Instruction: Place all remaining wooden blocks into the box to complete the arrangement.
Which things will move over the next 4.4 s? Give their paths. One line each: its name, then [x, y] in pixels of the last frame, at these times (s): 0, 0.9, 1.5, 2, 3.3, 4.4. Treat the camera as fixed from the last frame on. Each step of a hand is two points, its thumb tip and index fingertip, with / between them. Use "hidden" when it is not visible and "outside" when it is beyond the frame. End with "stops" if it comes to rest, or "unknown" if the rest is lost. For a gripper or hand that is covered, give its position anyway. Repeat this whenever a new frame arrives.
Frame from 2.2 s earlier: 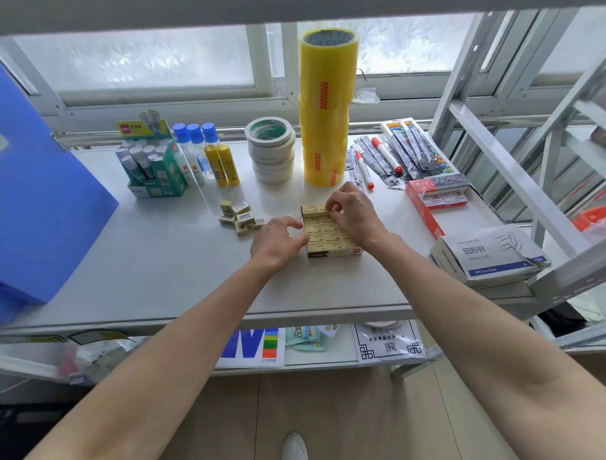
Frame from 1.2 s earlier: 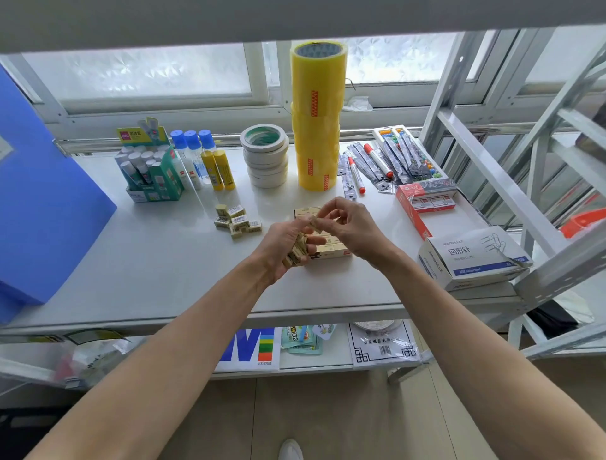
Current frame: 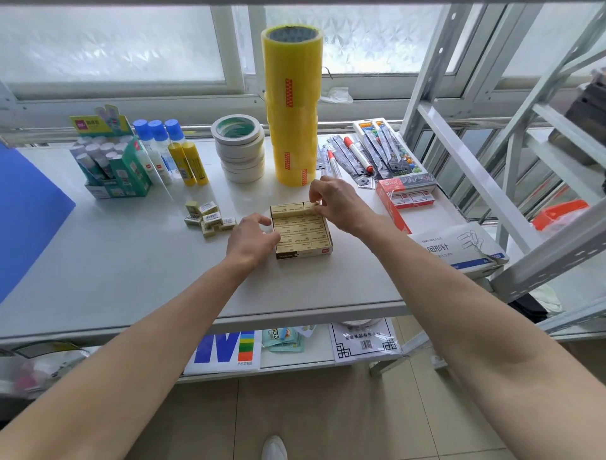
small tan block: hidden hidden [258, 238] [275, 220] [280, 217] hidden
left hand: [278, 233]/[270, 222] [262, 207]/[267, 218] [258, 203]/[286, 221] [271, 220]/[273, 228] [250, 213]/[267, 226] [258, 207]/[271, 226]
right hand: [312, 209]/[315, 203] [306, 198]/[313, 201] [259, 237]/[260, 232] [277, 227]/[279, 214] [287, 220]/[286, 218] [278, 228]/[281, 213]

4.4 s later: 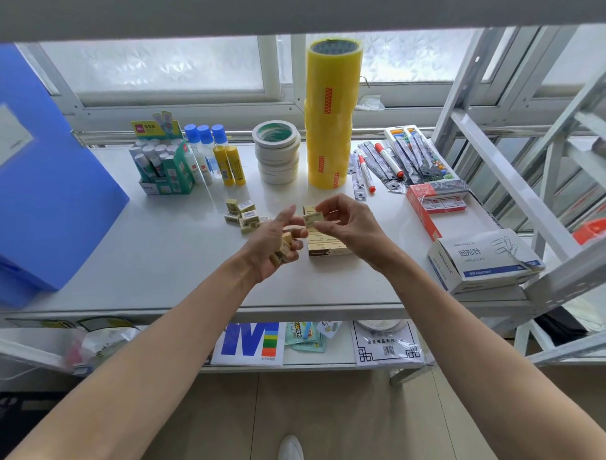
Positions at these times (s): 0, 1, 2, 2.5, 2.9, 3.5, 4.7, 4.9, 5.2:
small tan block: [313, 219] [336, 217] [328, 218] hidden hidden hidden [328, 215] stops
small tan block: hidden hidden hidden [299, 229] [327, 205] [335, 220] [349, 216] [345, 216] [343, 215]
handful of tan blocks: [283, 248] hidden [286, 237] [291, 241] [297, 239] [301, 249] [294, 232] [292, 230] [290, 228]
left hand: [295, 206]/[306, 223] [306, 225]/[301, 224] [272, 199]/[305, 214] [273, 202]/[316, 215] [307, 205]/[323, 221] [327, 218]/[326, 217] [307, 225]/[302, 220] [308, 235]/[303, 226] [306, 229]/[304, 226]
right hand: [314, 225]/[317, 212] [339, 222]/[338, 210] [327, 213]/[326, 210] [296, 237]/[289, 225] [328, 205]/[325, 203] [341, 224]/[337, 213] [350, 221]/[353, 213] [347, 222]/[347, 213] [347, 221]/[348, 217]

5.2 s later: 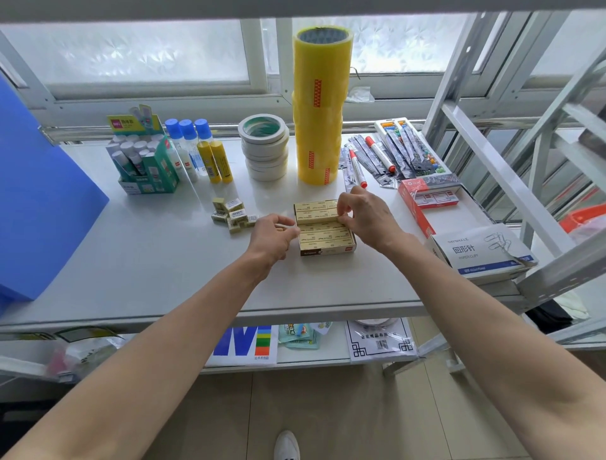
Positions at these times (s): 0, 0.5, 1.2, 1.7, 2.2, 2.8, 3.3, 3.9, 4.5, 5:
small tan block: hidden [277, 228] [304, 226] [310, 236] [308, 234] [306, 224] stops
small tan block: hidden [270, 243] [276, 243] hidden hidden [274, 247] [270, 237] [296, 231] [323, 225] [327, 225]
left hand: [297, 228]/[295, 225] [256, 205]/[291, 210] [285, 220]/[296, 221] [313, 241]/[311, 237] [306, 234]/[300, 235] [276, 225]/[285, 231] [253, 208]/[285, 222] [311, 215]/[316, 226] [313, 224]/[314, 229] [293, 233]/[293, 227]
right hand: [340, 219]/[341, 215] [292, 226]/[291, 220] [313, 216]/[299, 228] [313, 224]/[311, 227] [302, 239]/[310, 229] [308, 232]/[312, 220] [309, 221]/[307, 217] [301, 232]/[308, 220] [320, 236]/[323, 220] [327, 230]/[328, 218]

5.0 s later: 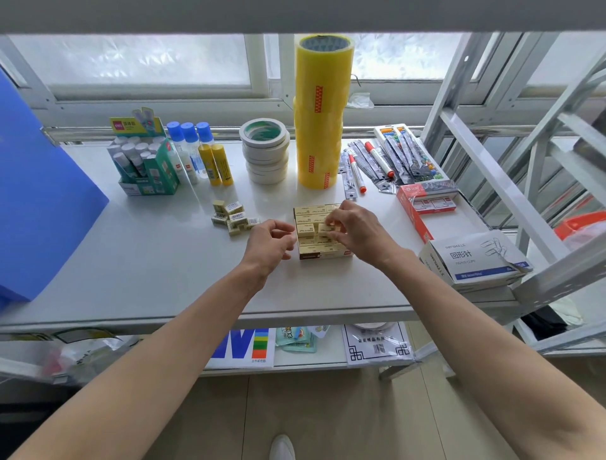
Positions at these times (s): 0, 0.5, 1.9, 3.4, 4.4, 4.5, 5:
bunch of tan blocks: [232, 216] [232, 216] [237, 220] [234, 233] [225, 239] [226, 239] [223, 235]
left hand: [293, 237]/[293, 230] [298, 247]/[295, 233] [249, 231]/[245, 200] [243, 242]/[226, 224] [234, 245]/[219, 233] [233, 245]/[219, 232] [231, 238]/[220, 228]
right hand: [326, 234]/[327, 222] [325, 233]/[325, 229] [247, 223]/[244, 212] [246, 231]/[240, 214] [238, 235]/[235, 229] [239, 237]/[237, 230] [255, 228]/[258, 222]

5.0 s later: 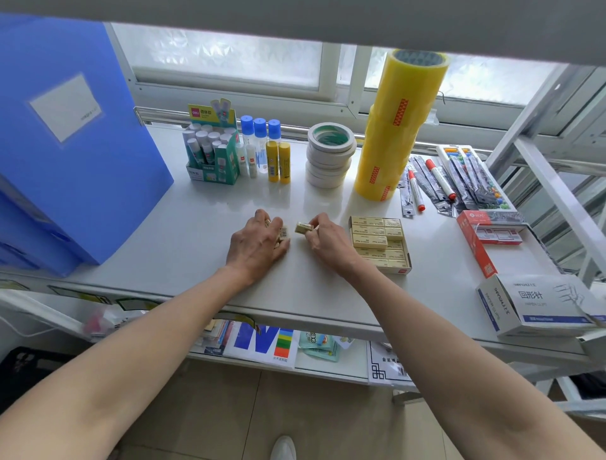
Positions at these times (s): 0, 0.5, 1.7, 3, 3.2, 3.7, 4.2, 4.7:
small tan block: [304, 229] [309, 219] [379, 226] [401, 242] [417, 242] [401, 243] stops
bunch of tan blocks: [278, 232] [264, 217] [320, 238] [362, 261] [346, 248] [338, 254] stops
left hand: [287, 237]/[276, 225] [279, 203]/[274, 210] [330, 214]/[335, 219] [387, 239]/[381, 243] [363, 235]/[359, 236] [356, 245]/[349, 242] [355, 248]/[352, 245] [343, 242]/[350, 235]
right hand: [311, 231]/[313, 225] [310, 222]/[314, 221] [380, 225]/[369, 216] [386, 248]/[390, 235] [404, 246]/[407, 238] [395, 248]/[401, 243] [400, 248]/[401, 247] [413, 247]/[419, 241]

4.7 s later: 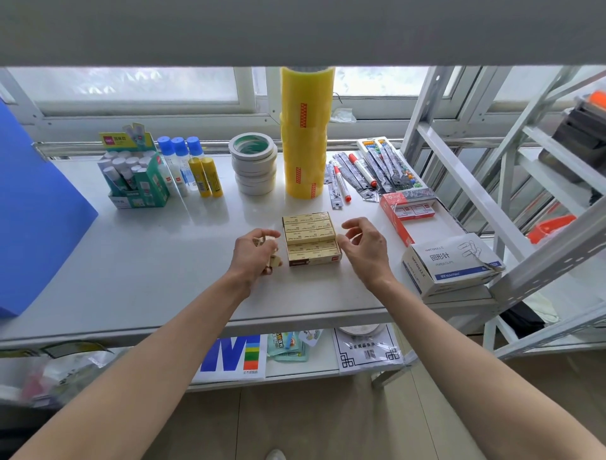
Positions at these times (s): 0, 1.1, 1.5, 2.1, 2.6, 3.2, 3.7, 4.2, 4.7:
small tan block: hidden [292, 260] [290, 260] [292, 257] [293, 253] [296, 246] stops
small tan block: hidden hidden hidden hidden hidden hidden [274, 265] [282, 259] [310, 249]
bunch of tan blocks: [271, 257] [267, 275] [265, 271] [271, 272] [269, 274] [270, 273] [264, 265] [270, 266] [285, 269]
left hand: [275, 242]/[281, 234] [287, 258]/[286, 262] [285, 259]/[282, 253] [293, 260]/[290, 256] [289, 256]/[287, 259] [284, 256]/[282, 257] [269, 240]/[277, 250] [275, 239]/[288, 250] [308, 255]/[308, 261]
right hand: [339, 235]/[343, 228] [295, 264]/[296, 255] [296, 255]/[296, 247] [294, 255]/[298, 245] [290, 262]/[293, 249] [308, 251]/[303, 246] [300, 242]/[295, 239] [288, 253]/[282, 250] [317, 241]/[312, 239]

